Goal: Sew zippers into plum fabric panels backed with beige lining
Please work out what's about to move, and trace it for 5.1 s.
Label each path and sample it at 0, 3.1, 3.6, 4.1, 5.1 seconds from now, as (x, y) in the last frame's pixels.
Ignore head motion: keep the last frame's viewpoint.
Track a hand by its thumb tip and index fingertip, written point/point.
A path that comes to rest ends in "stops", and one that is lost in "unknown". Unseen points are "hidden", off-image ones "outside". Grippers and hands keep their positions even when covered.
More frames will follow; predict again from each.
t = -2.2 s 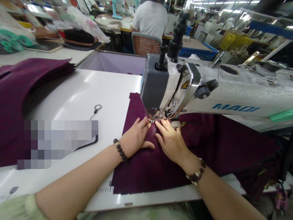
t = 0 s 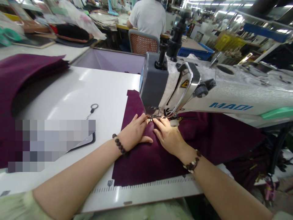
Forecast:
beige lining piece: hidden outside hidden (164, 159) (166, 155)
right hand: (155, 129)/(153, 120) outside unknown

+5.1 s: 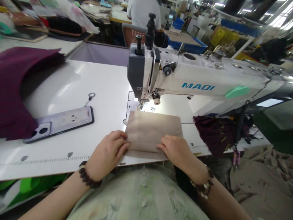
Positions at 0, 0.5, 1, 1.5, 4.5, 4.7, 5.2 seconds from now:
beige lining piece: (153, 131) (154, 132) (163, 150) (163, 147) (157, 133) (161, 128) (157, 132)
plum zipper: hidden hidden hidden hidden (177, 112) (142, 128) (141, 129)
left hand: (128, 143)/(125, 149) (127, 145)/(131, 143) (140, 125)/(146, 122) (140, 123)/(144, 119) (141, 155)/(145, 144) (139, 154)/(138, 152) (140, 154)/(136, 159)
right hand: (159, 146)/(163, 149) (160, 144)/(162, 142) (148, 147)/(142, 131) (148, 144)/(142, 130) (186, 123)/(183, 121) (146, 138)/(141, 140) (146, 127)/(139, 125)

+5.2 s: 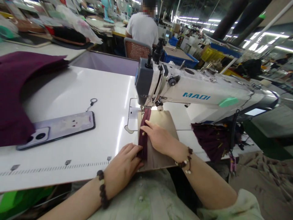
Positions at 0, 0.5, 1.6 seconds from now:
beige lining piece: (159, 138) (158, 140) (162, 151)
plum zipper: (144, 134) (144, 136) (147, 153)
left hand: (143, 160)/(138, 167) (143, 161)/(144, 162) (144, 174)/(149, 181)
right hand: (148, 132)/(141, 131) (146, 129)/(143, 121) (148, 139)/(143, 129)

